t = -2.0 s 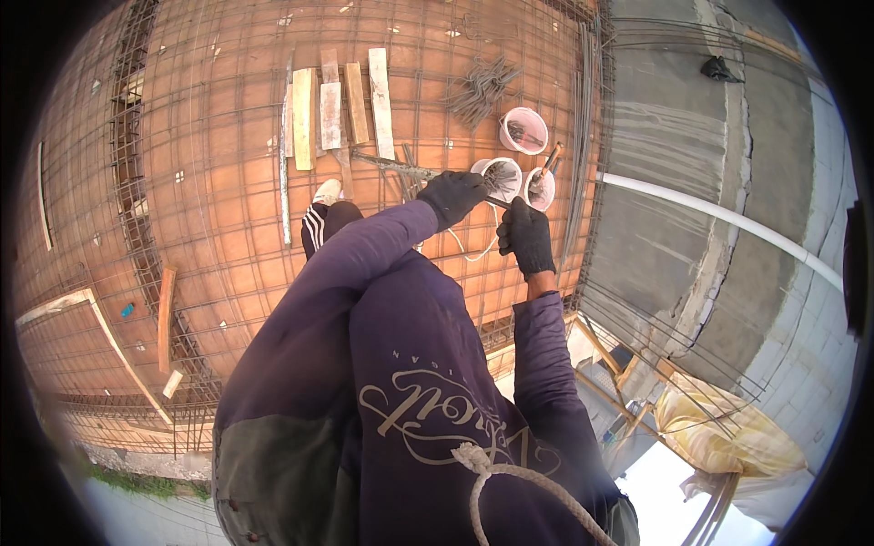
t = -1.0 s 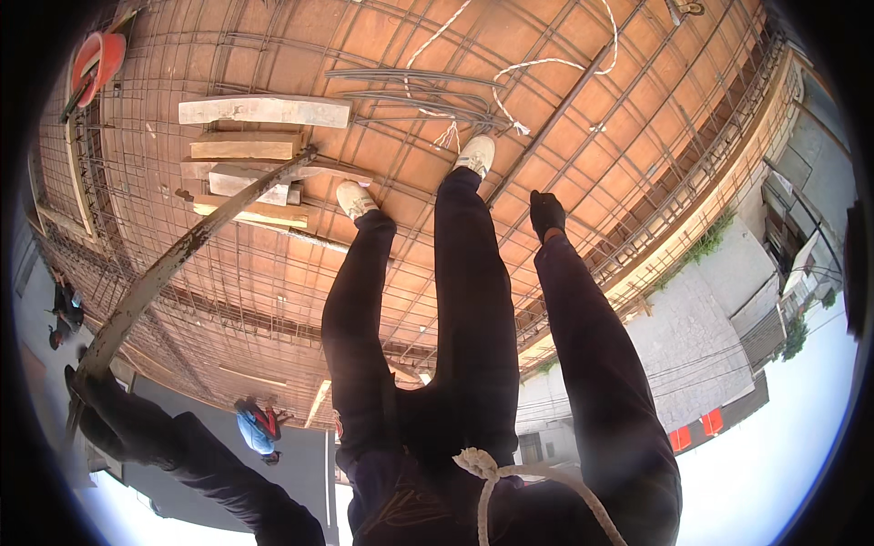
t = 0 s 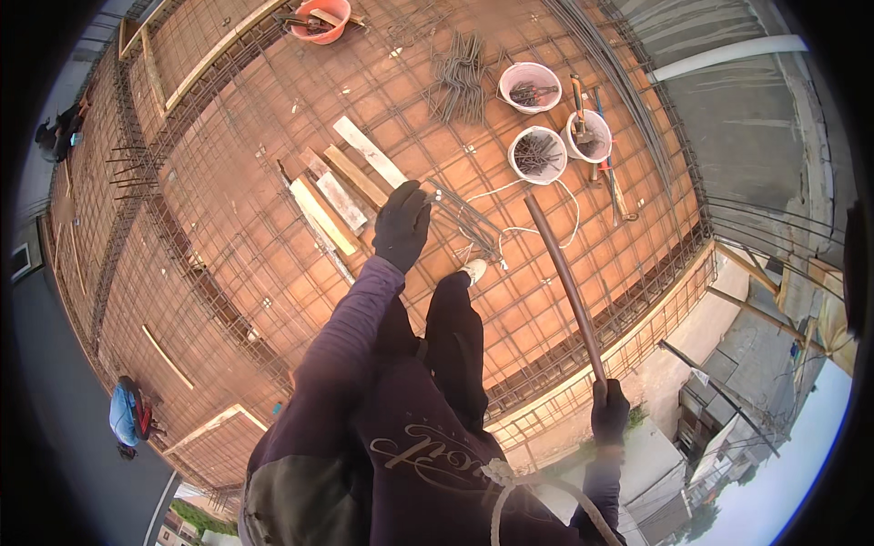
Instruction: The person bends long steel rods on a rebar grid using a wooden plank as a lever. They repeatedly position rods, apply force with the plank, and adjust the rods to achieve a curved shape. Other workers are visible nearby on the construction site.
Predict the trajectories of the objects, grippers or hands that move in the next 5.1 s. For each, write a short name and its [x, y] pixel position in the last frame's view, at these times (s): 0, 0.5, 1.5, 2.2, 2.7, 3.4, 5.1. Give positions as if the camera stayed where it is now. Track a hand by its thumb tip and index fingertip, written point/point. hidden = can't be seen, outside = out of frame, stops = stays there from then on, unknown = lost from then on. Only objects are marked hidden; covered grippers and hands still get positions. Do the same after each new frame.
rusty steel bending pipe: [578, 307] [639, 300] [663, 332] [643, 298] [645, 290] hidden hidden
flat weathered metal lever bar: [367, 209] [368, 235] [387, 247] [379, 245] [373, 245] hidden [335, 260]
short steel rebar rods: [436, 195] [452, 218] [467, 252] hidden hidden hidden hidden
left hand: [425, 205]/[421, 192] [431, 231]/[432, 220] [452, 259]/[454, 247] [449, 252]/[449, 247] [442, 245]/[432, 236] [378, 247]/[359, 245] [386, 236]/[372, 221]
right hand: [596, 383]/[600, 389] [709, 412]/[730, 415] [708, 454]/[741, 473] [666, 415]/[712, 435] [641, 424]/[696, 450] unknown

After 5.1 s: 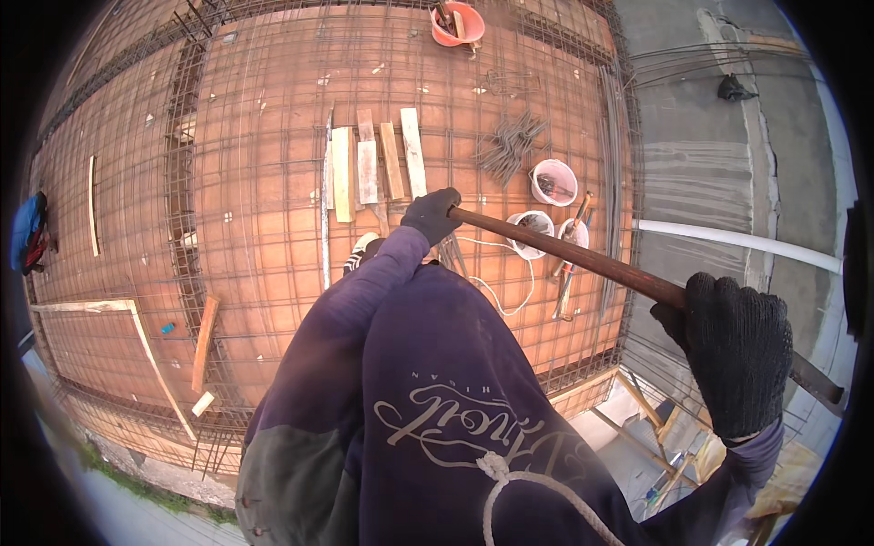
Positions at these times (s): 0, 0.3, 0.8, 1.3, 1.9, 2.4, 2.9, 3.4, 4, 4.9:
rusty steel bending pipe: hidden [615, 278] [620, 293] [601, 306] [617, 353] [600, 345] [590, 307] [560, 274] [533, 294] [442, 254]
flat weathered metal lever bar: [397, 207] [386, 200] [414, 188] [428, 200] [451, 218] [441, 223] [425, 213] [412, 207] [372, 228] [338, 223]
left hand: [457, 216]/[452, 199] [447, 215]/[442, 204] [449, 223]/[446, 210] [460, 248]/[461, 239] [484, 296]/[476, 287] [491, 292]/[477, 290] [468, 275]/[455, 274] [429, 266]/[413, 259] [392, 273]/[375, 283] [331, 265]/[299, 252]

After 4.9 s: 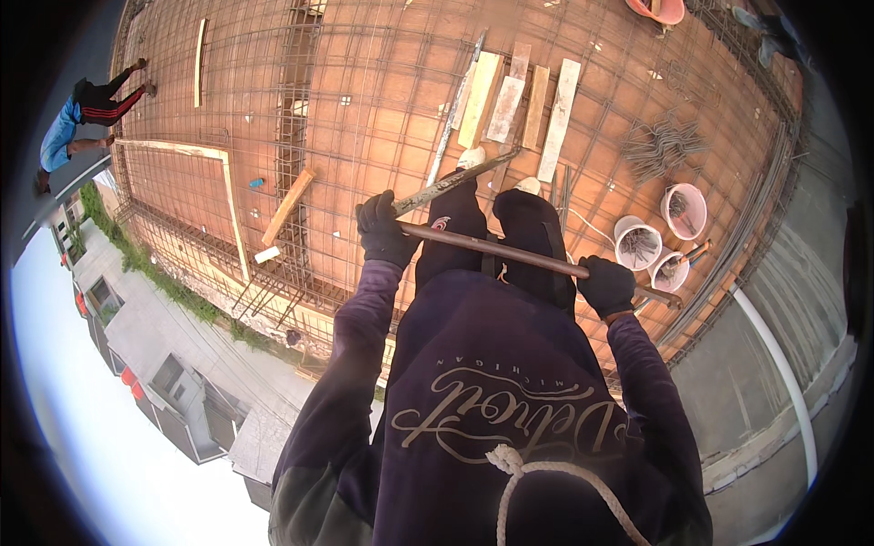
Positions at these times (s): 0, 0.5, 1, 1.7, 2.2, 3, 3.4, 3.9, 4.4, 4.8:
rusty steel bending pipe: [533, 258] [522, 263] [512, 222] [635, 218] [614, 123] [569, 107] [613, 77] [620, 75] [607, 88] [578, 110]
flat weathered metal lever bar: [444, 184] [445, 189] [438, 177] [467, 170] hidden hidden hidden hidden hidden hidden
short steel rebar rods: hidden hidden hidden [448, 144] [562, 166] [548, 166] [549, 129] [562, 115] [565, 128] [559, 159]
left hand: [421, 224]/[393, 201] [417, 217]/[400, 212] [396, 193]/[384, 188] [431, 141]/[422, 131] [538, 155]/[532, 143] [538, 162]/[533, 149] [537, 160]/[531, 146] [548, 146]/[541, 134] [552, 151]/[546, 136] [547, 158]/[542, 143]
right hand: [576, 272]/[583, 271] [580, 291]/[594, 296] [567, 242]/[573, 242] [662, 281]/[671, 281] [582, 196]/[584, 183] [557, 182]/[566, 175] [583, 170]/[590, 164] [599, 166]/[604, 158] [603, 168]/[606, 165] [574, 174]/[583, 171]

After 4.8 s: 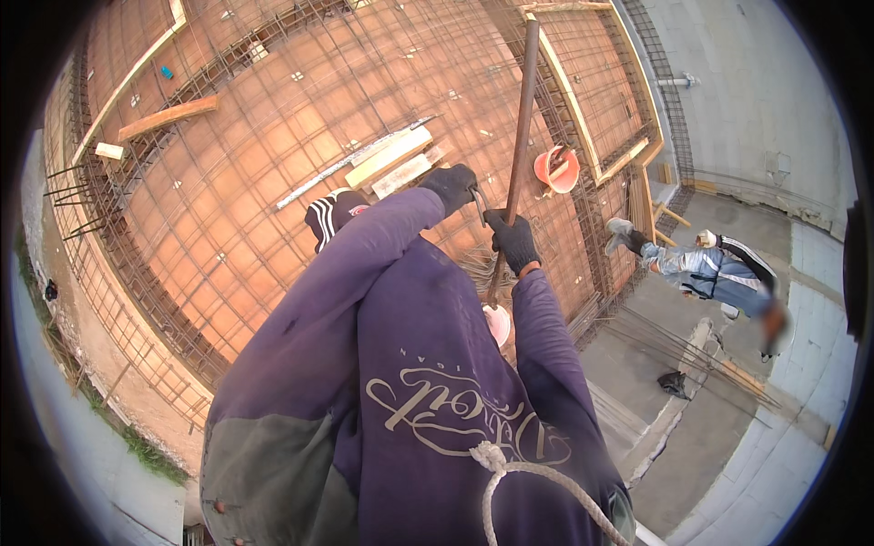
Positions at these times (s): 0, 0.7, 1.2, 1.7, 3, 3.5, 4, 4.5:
rusty steel bending pipe: [516, 177] [480, 255] [455, 298] [448, 293] [418, 294] [414, 293] [420, 290] [436, 295]
short steel rebar rods: [479, 202] [451, 197] [425, 174] [419, 177] [421, 176] [423, 173] [418, 175] hidden
left hand: [473, 196]/[471, 187] [442, 184]/[445, 170] [415, 162]/[416, 150] [410, 166]/[413, 153] [413, 159]/[417, 155] [418, 155]/[420, 153] [413, 164]/[418, 159] [397, 185]/[410, 174]
right hand: [488, 214]/[488, 219] [468, 296]/[467, 307] [466, 355]/[472, 363] [465, 348]/[471, 354] [416, 351]/[416, 359] [415, 348]/[414, 357] [423, 347]/[425, 358] [456, 341]/[464, 349]

